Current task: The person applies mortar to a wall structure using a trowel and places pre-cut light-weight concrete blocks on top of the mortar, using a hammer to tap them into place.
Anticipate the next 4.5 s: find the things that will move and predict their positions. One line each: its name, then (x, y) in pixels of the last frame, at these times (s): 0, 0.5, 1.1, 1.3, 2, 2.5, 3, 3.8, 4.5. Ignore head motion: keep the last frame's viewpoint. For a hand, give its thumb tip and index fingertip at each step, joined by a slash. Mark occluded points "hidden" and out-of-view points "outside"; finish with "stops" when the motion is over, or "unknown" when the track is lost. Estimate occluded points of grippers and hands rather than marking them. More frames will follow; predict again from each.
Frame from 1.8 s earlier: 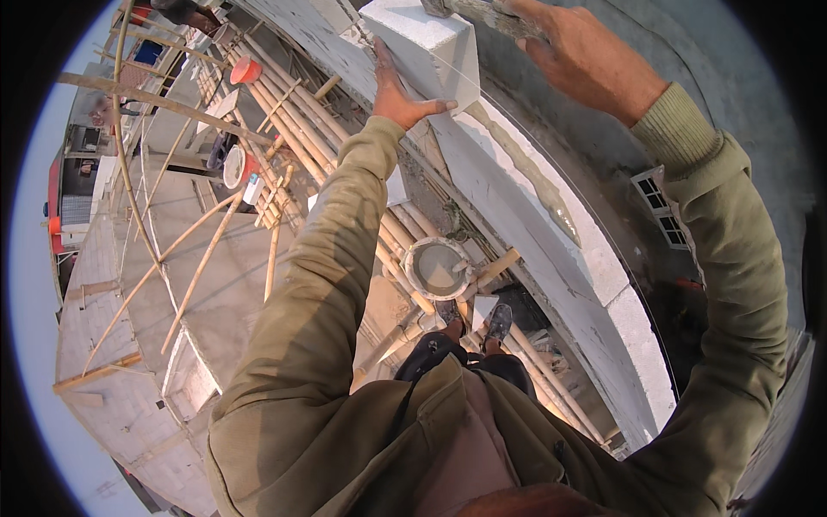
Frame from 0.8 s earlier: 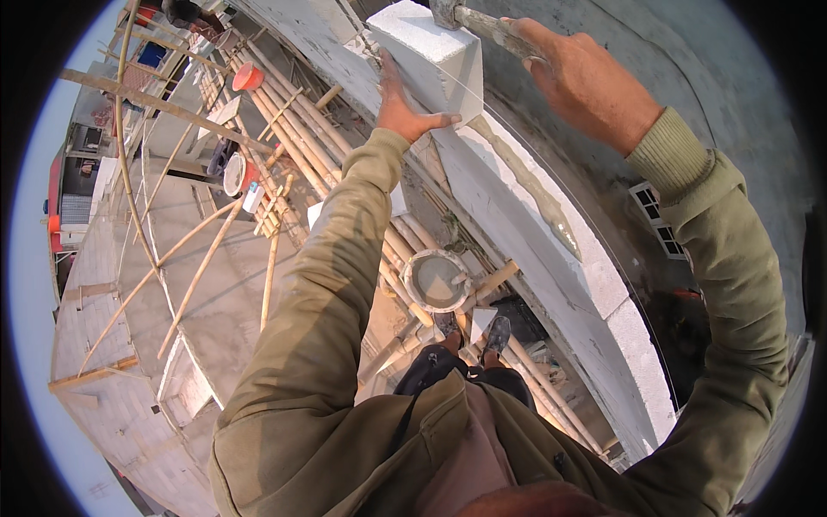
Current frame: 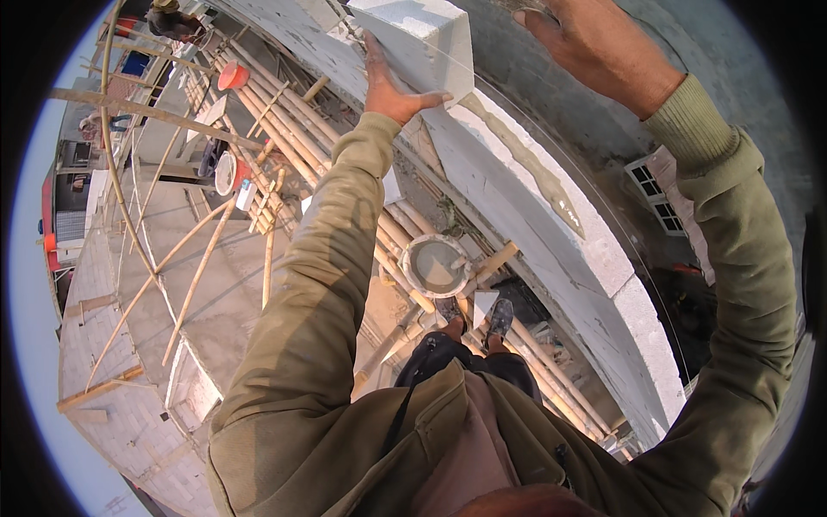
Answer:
hatchet-style hammer: (519, 6) outside outside outside (534, 22) outside outside (493, 12) (417, 344)
left hand: (447, 99)/(362, 36) (443, 100)/(360, 36) (444, 100)/(359, 37) (445, 100)/(361, 37) (435, 114)/(372, 58) (442, 113)/(371, 60) (442, 113)/(373, 59) (414, 191)/(395, 173) (414, 325)/(427, 324)
right hand: (533, 20)/outside (521, 27)/outside (528, 15)/outside (534, 20)/outside (551, 39)/(528, 6) (522, 28)/outside (522, 30)/outside (537, 56)/(545, 13) (420, 336)/(424, 325)

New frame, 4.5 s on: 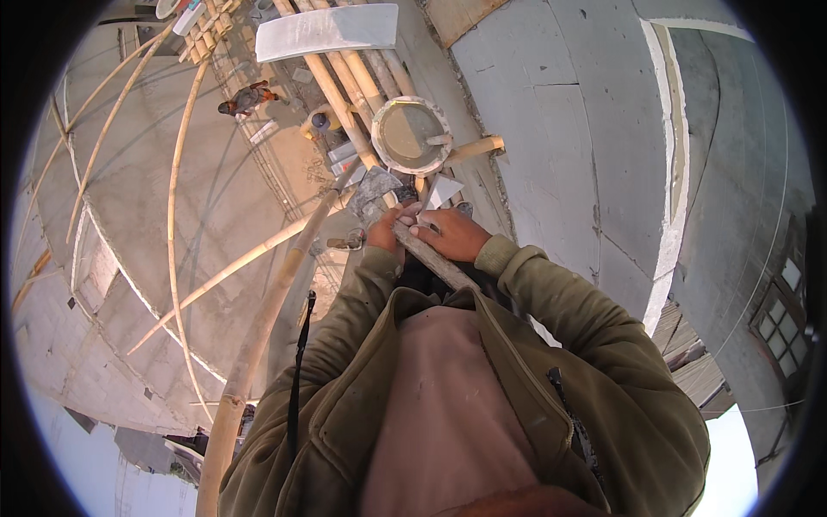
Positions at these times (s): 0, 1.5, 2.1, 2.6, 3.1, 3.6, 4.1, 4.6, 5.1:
hatchet-style hammer: (403, 233) (312, 195) (323, 214) (409, 234) (411, 283) (390, 213) (336, 187) (379, 198) (397, 235)
pointed masonry trowel: (429, 142) (636, 296) (687, 263) (582, 154) (416, 125) (564, 235) (664, 359) (666, 318) (580, 198)
left hand: (400, 205)/(414, 206) (319, 180)/(323, 177) (339, 239)/(338, 232) (412, 252)/(393, 251) (410, 285)/(405, 282) (395, 229)/(377, 229) (349, 204)/(335, 210) (385, 219)/(366, 212) (403, 252)/(386, 250)
right hand: (420, 229)/(422, 212) (615, 331)/(603, 317) (659, 285)/(672, 282) (565, 203)/(577, 197) (419, 136)/(425, 132) (565, 272)/(559, 259) (634, 376)/(640, 372) (641, 329)/(650, 324) (568, 246)/(580, 228)

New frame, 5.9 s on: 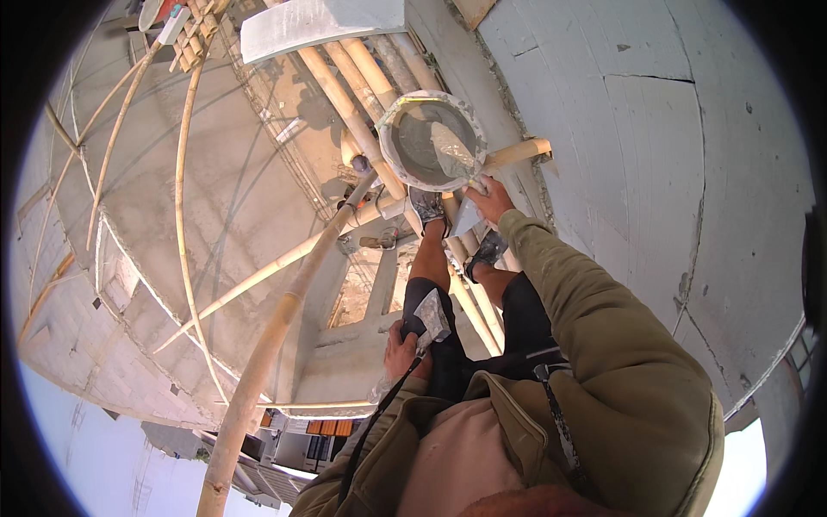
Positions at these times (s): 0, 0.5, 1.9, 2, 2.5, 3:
hatchet-style hammer: (423, 339) (359, 286) hidden hidden (369, 298) (367, 280)
pointed masonry trowel: (459, 160) hidden hidden hidden hidden (480, 150)
left hand: (426, 340)/(417, 336) (358, 307)/(341, 297) (339, 335)/(323, 324) (352, 328)/(334, 317) (379, 312)/(357, 303) (384, 297)/(383, 305)
right hand: (462, 190)/(469, 189) (800, 280)/(799, 209) unknown

